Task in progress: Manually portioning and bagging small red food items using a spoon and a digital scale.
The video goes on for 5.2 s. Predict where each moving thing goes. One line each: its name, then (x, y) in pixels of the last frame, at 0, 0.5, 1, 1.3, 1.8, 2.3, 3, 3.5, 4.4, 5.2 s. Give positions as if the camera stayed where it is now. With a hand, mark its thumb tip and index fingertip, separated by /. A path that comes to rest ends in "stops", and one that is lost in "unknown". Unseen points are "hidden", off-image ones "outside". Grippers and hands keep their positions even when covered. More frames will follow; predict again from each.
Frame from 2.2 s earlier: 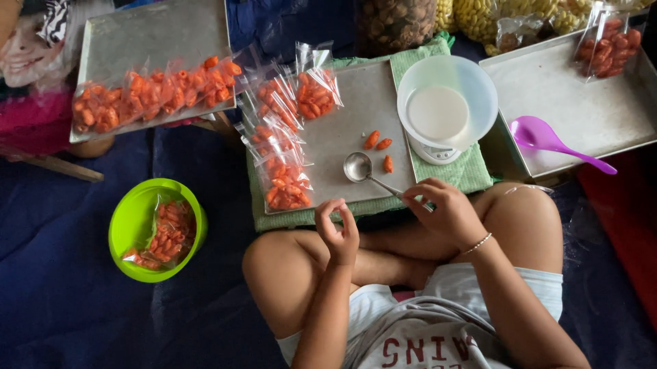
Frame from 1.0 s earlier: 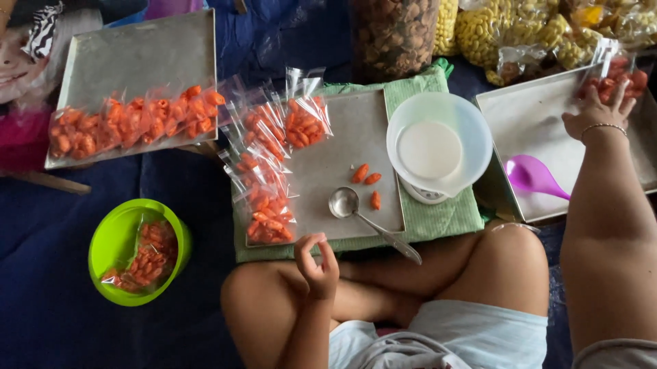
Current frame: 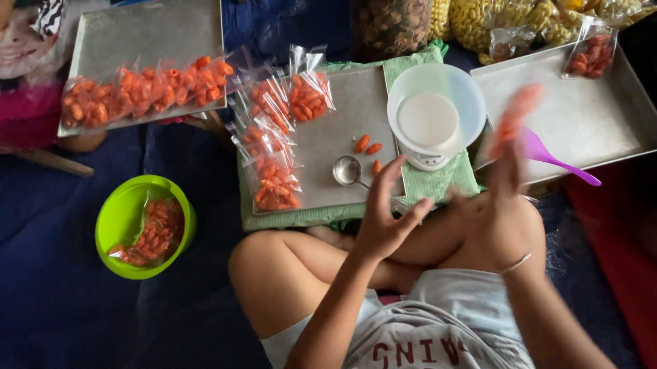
clear bag of red snacks: (514, 119) (378, 191) (391, 220) (399, 229) (397, 224) (391, 207) (396, 210) (397, 221) (391, 214) (395, 210)
left hand: (427, 205)/(404, 159) (395, 195)/(387, 190) (403, 211)/(397, 189) (408, 212)/(406, 201) (399, 204)/(395, 199) (402, 220)/(390, 195) (411, 220)/(400, 191) (402, 204)/(397, 191) (402, 209)/(394, 189) (394, 211)/(387, 192)
right hand: (456, 196)/(508, 147) (409, 241)/(417, 229) (406, 217)/(408, 201) (414, 208)/(414, 208) (402, 231)/(406, 188) (412, 210)/(422, 193) (426, 199)/(418, 173) (409, 205)/(414, 196) (408, 205)/(414, 200) (392, 218)/(404, 192)

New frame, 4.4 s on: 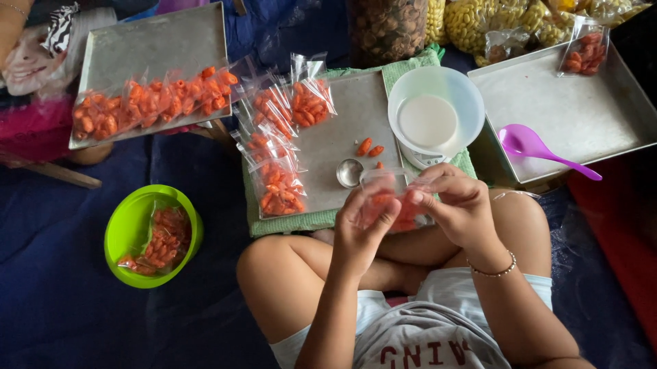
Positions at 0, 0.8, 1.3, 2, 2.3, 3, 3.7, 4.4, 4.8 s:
clear bag of red snacks: (392, 205) (395, 202) (389, 201) (391, 199) (395, 200) (378, 188) (379, 190) (385, 191) (387, 191)
left hand: (404, 203)/(395, 184) (396, 207)/(388, 189) (402, 201)/(388, 176) (389, 196)/(381, 186) (376, 188)/(377, 183) (396, 201)/(381, 187) (408, 203)/(395, 181) (390, 197)/(374, 170) (376, 185)/(373, 164)
right hand: (409, 200)/(416, 195) (394, 213)/(405, 188) (404, 195)/(407, 186) (393, 195)/(398, 183) (403, 184)/(402, 179) (415, 188)/(408, 167) (410, 188)/(408, 180) (402, 187)/(398, 170) (406, 175)/(393, 173)

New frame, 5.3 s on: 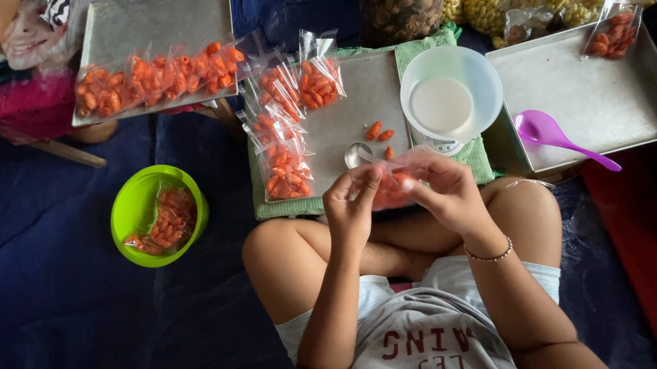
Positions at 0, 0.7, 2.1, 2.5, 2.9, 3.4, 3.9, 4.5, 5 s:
clear bag of red snacks: (392, 184) (390, 182) (444, 97) (444, 97) (444, 97) (439, 81) (321, 95) (321, 97) (320, 104)
left hand: (382, 172)/(381, 170) (371, 165)/(374, 157) (348, 187)/(346, 174) (347, 186)/(344, 176) (348, 188)/(345, 177) (345, 189)/(345, 180) (352, 191)/(349, 182) stops
right hand: (394, 183)/(393, 166) (407, 172)/(404, 156) (512, 82)/(528, 61) (505, 92)/(515, 73) (479, 95)/(482, 79) (453, 75)/(456, 72) (335, 89)/(336, 88) (327, 120)/(340, 69) (464, 33)/outside

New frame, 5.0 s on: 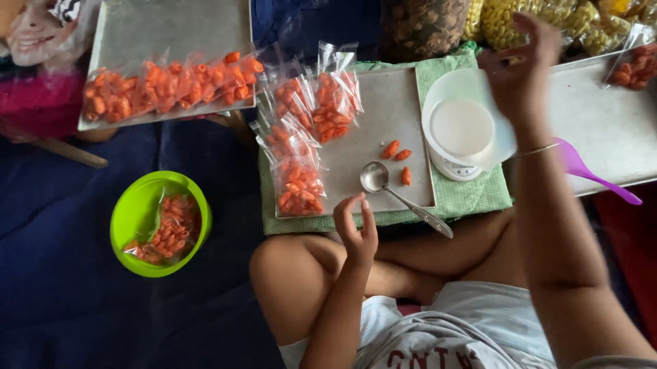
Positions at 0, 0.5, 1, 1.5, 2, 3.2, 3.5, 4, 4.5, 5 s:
clear bag of red snacks: (634, 66) (651, 56) (655, 70) outside (572, 126) (429, 222) (429, 229) (425, 218) (423, 217) (415, 211)
left hand: (366, 205)/(361, 195) (367, 205)/(363, 196) (370, 205)/(365, 196) (372, 209)/(367, 199) (434, 202)/(410, 169) (429, 213)/(442, 198) (440, 212)/(449, 209) (421, 201)/(435, 199) (419, 198)/(410, 173) (432, 210)/(418, 184)
right hand: (487, 54)/(516, 14) (596, 89)/(620, 63) (587, 83)/(637, 58) (576, 85)/(652, 82) (480, 179)/(550, 134) (440, 203)/(440, 194) (437, 208)/(432, 204) (452, 200)/(447, 199) (452, 190)/(445, 190) (437, 202)/(440, 196)

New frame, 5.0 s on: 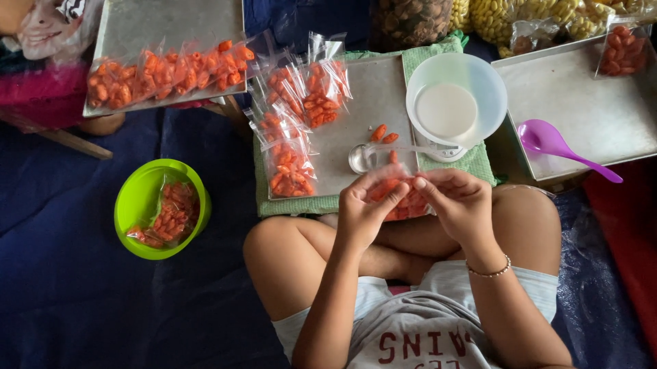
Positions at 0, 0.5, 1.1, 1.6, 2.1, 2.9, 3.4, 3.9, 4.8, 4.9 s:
clear bag of red snacks: (396, 192) (457, 89) (450, 101) (450, 101) (450, 101) (450, 101) (450, 101) (461, 79) (328, 120) (328, 119)
left hand: (411, 190)/(399, 166) (359, 180)/(342, 164) (358, 187)/(352, 176) stops
right hand: (417, 183)/(420, 178) (476, 71)/(478, 69) (535, 103)/(561, 81) (537, 137)/(559, 125) (540, 135)/(561, 126) (540, 136)/(561, 127) (483, 79)/(491, 66) (482, 61)/(486, 59) (339, 113)/(346, 98) (338, 123)/(353, 91)

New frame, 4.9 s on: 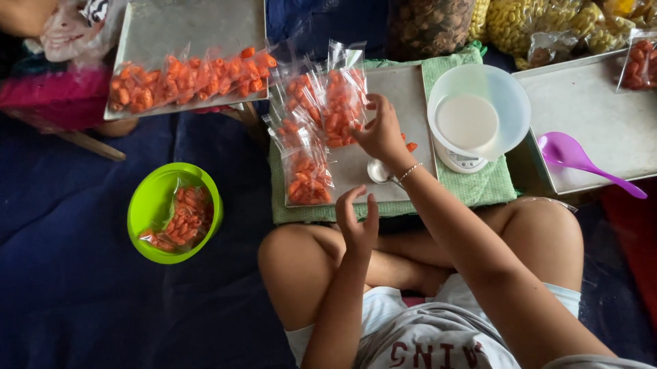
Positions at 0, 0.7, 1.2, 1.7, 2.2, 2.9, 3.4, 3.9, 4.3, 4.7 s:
clear bag of red snacks: (640, 64) (640, 64) (640, 64) (637, 51) (637, 70) outside (503, 144) (426, 184) (418, 194) (414, 191)
left hand: (373, 196)/(364, 186) (375, 197)/(367, 189) (376, 196)/(368, 187) (372, 196)/(368, 190) (377, 211)/(374, 202) (378, 206)/(377, 199) (479, 189)/(453, 143) (415, 180)/(420, 177) (398, 174)/(404, 180) (399, 170)/(402, 177)
right hand: (352, 129)/(368, 98) (362, 133)/(385, 96) (589, 78)/(581, 60) (619, 80)/(626, 57) (614, 76)/(624, 65) (625, 90)/outside (507, 214)/(540, 142) (431, 195)/(463, 140) (413, 172)/(421, 178) (410, 171)/(417, 181)

